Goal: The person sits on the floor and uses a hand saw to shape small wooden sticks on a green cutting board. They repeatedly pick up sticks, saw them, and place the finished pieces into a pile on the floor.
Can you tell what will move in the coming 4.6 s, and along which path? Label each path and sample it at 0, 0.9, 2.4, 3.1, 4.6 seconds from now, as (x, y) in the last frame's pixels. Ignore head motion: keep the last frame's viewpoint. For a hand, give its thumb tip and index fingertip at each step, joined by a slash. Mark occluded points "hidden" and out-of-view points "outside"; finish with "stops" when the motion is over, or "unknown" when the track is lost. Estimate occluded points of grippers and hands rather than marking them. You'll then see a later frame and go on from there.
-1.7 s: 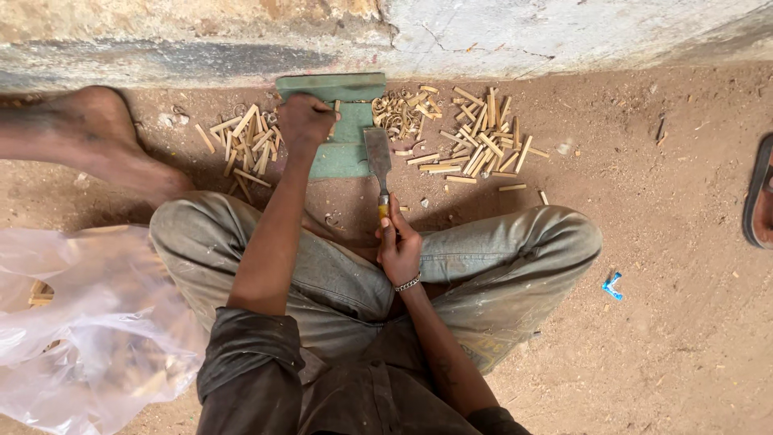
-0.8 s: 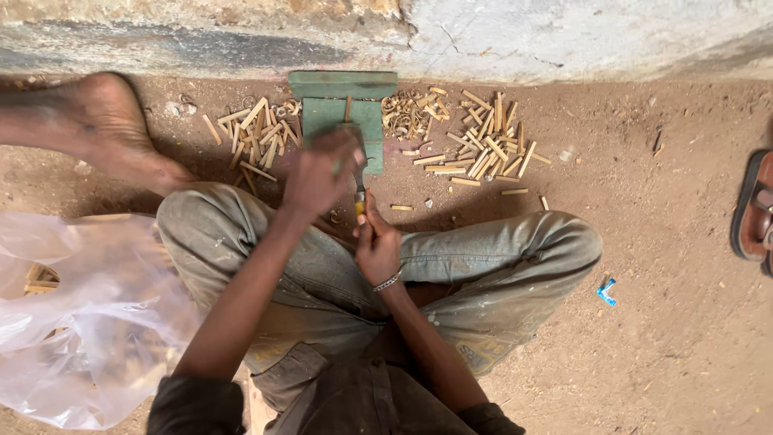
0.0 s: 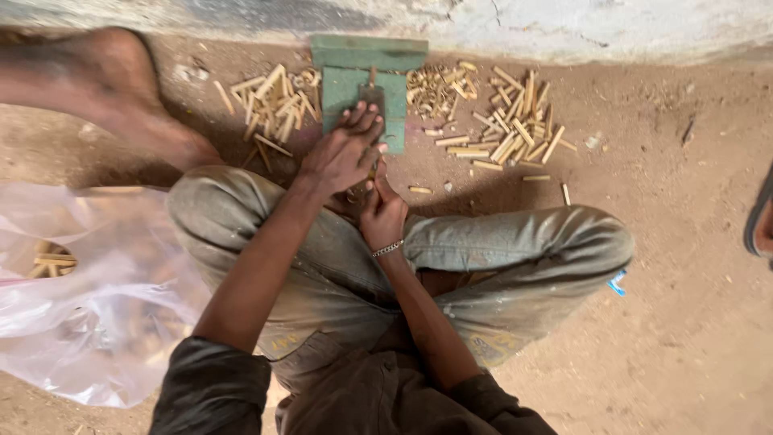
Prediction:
chisel with yellow-orange handle: (371, 151) (401, 171) (378, 180) (395, 173) (381, 183)
small wooden stick: (452, 141) (452, 141) (444, 144) (357, 82) (372, 82)
left hand: (383, 143)/(379, 115) (357, 79)/(357, 72) (429, 158)/(436, 144) (363, 88)/(353, 83) (387, 176)/(366, 144)
right hand: (373, 175)/(382, 152) (400, 201)/(409, 175) (379, 202)/(386, 176) (394, 204)/(405, 177) (386, 214)/(394, 185)

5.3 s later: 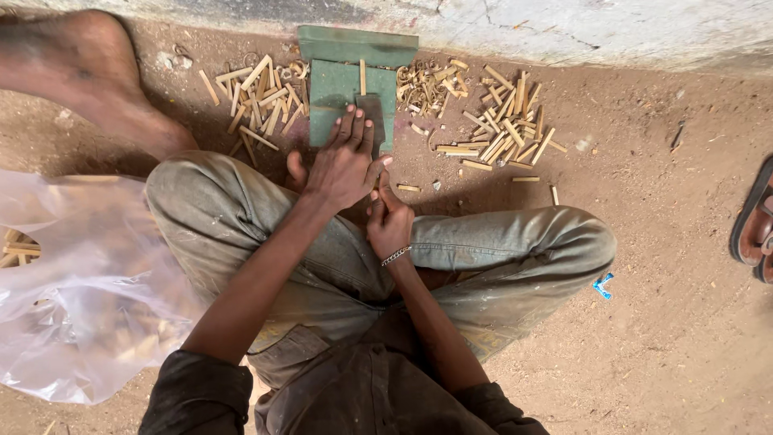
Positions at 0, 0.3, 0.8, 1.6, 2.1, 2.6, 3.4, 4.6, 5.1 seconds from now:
chisel with yellow-orange handle: (374, 157) (375, 148) (371, 127) (379, 149) (376, 138) (391, 135) (384, 162) (371, 131) (371, 153)
small wooden stick: (362, 77) (362, 77) (362, 77) (362, 77) (362, 77) (362, 77) (362, 77) (362, 77) (300, 92)
left hand: (387, 159)/(366, 119) (386, 153)/(364, 115) (382, 114)/(364, 74) (386, 157)/(372, 120) (384, 146)/(371, 109) (335, 78)/(345, 55) (347, 68)/(351, 64) (360, 100)/(368, 72) (296, 90)/(286, 76)
right hand: (374, 193)/(383, 168) (373, 186)/(371, 185) (372, 146)/(369, 136) (379, 177)/(376, 169) (378, 169)/(379, 148) (396, 150)/(403, 127) (383, 187)/(391, 159) (372, 149)/(377, 125) (368, 176)/(376, 149)

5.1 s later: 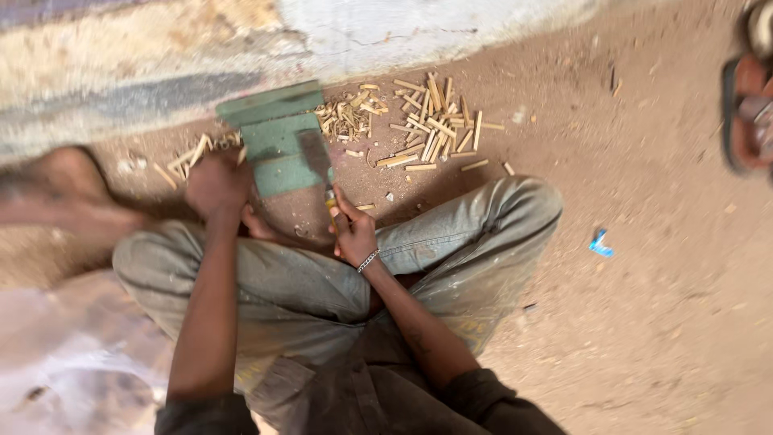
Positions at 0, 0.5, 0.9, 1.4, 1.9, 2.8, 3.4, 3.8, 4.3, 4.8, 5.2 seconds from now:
chisel with yellow-orange handle: (329, 188) (304, 195) (317, 196) (343, 187) (328, 194) (317, 164) (358, 174) (337, 189) (331, 193) (316, 169) (337, 169)
small wooden stick: hidden hidden (305, 135) (281, 124) (281, 124) (281, 124) (286, 127) stops
left hand: (248, 156)/(238, 148) (374, 160)/(390, 147) (300, 139)/(304, 131) (284, 119)/(281, 116) (337, 191)/(326, 159) (314, 147)/(318, 126) (299, 116)/(296, 126) (306, 150)/(308, 142) (338, 191)/(328, 164) (331, 153)/(321, 128) (286, 119)/(279, 108)
right hand: (331, 210)/(332, 184) (305, 211)/(307, 180) (321, 211)/(324, 186) (342, 213)/(350, 184) (335, 220)/(338, 192) (320, 184)/(321, 156) (361, 195)/(364, 170) (345, 212)/(344, 184) (339, 218)/(341, 196) (317, 187)/(316, 174) (342, 181)/(344, 158)

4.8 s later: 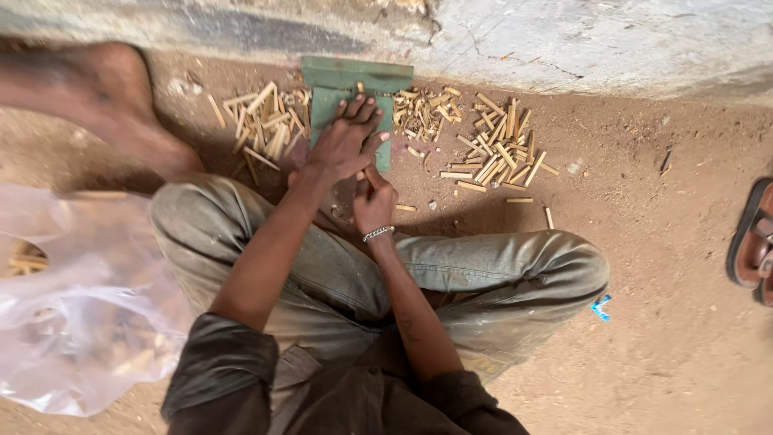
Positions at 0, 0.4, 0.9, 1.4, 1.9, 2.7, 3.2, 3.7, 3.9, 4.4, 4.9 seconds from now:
chisel with yellow-orange handle: (364, 150) (388, 159) (373, 160) (350, 166) (350, 170) (357, 158) (378, 164) (375, 171) (365, 185) (363, 174) (363, 148)
small wooden stick: (360, 91) (359, 103) (354, 122) hidden hidden hidden hidden hidden hidden hidden hidden
small wooden stick: hidden hidden hidden hidden hidden (437, 188) (356, 110) (357, 103) stops
left hand: (384, 140)/(381, 111) (354, 90)/(349, 76) (338, 126)/(343, 113) (276, 126)/(252, 108) (426, 164)/(438, 156) (411, 180)/(420, 170) (355, 110)/(350, 101) (343, 97)/(344, 92) (352, 153)/(359, 131) (363, 166)/(363, 140) (371, 136)/(367, 112)
right hand: (361, 168)/(363, 155) (390, 173)/(396, 149) (371, 180)/(379, 155) (342, 187)/(352, 158) (339, 178)/(352, 150) (342, 197)/(346, 189) (371, 186)/(388, 161) (370, 196)/(385, 170) (362, 208)/(375, 177) (361, 206)/(370, 179) (364, 177)/(371, 148)

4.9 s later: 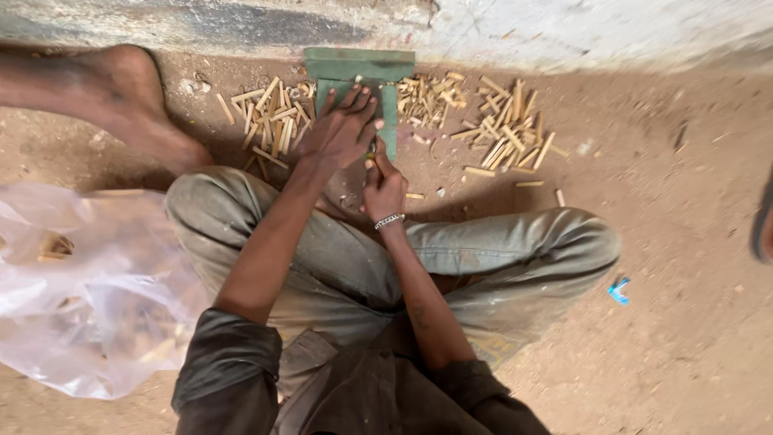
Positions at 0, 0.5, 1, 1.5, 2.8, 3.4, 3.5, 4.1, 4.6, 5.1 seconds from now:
chisel with yellow-orange handle: (370, 139) (376, 172) (376, 160) (401, 147) (374, 162) (376, 137) (390, 145) (356, 159) (355, 158) (394, 160)
left hand: (377, 126)/(372, 103) (352, 173)/(371, 137) (363, 163)/(376, 127) (352, 102)/(354, 84) (383, 161)/(379, 135) (349, 97)/(352, 71) (349, 87)/(343, 76) (333, 124)/(327, 119) (458, 166)/(459, 162) (355, 85)/(355, 80)
right hand: (372, 168)/(378, 139) (381, 197)/(383, 169) (380, 186)/(384, 158) (401, 162)/(411, 138) (378, 192)/(381, 170) (379, 160)/(382, 126) (395, 159)/(399, 131) (353, 178)/(353, 155) (357, 178)/(362, 150) (392, 181)/(399, 156)

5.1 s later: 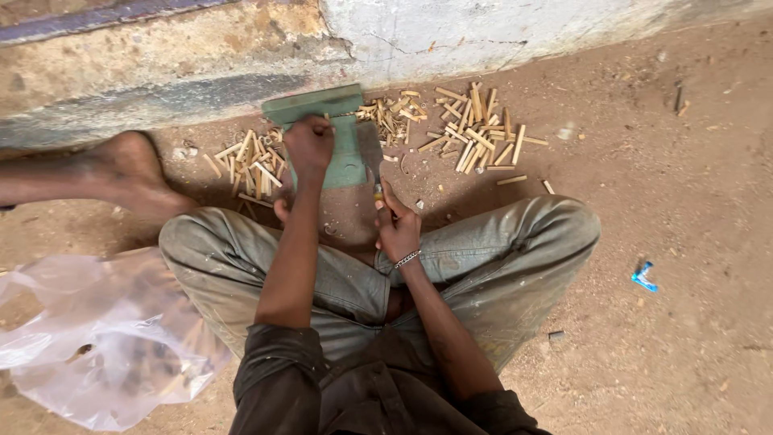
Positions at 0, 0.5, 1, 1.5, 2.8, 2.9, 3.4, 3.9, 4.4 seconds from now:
chisel with yellow-orange handle: (377, 181) (357, 197) (360, 187) (362, 166) (367, 190) (367, 186) (375, 171) (396, 182) (374, 185)
left hand: (330, 121)/(329, 117) (334, 188)/(349, 160) (350, 191)/(356, 152) (335, 136)/(334, 107) (375, 190)/(368, 163) (375, 179)/(368, 153) (328, 138)/(331, 124) (328, 129)/(336, 125) (318, 109)/(324, 102)
right hand: (378, 202)/(382, 177) (360, 220)/(363, 193) (364, 213)/(366, 186) (364, 177)/(366, 154) (376, 216)/(375, 199) (375, 209)/(373, 191) (379, 183)/(381, 161) (400, 200)/(401, 175) (376, 205)/(379, 180)

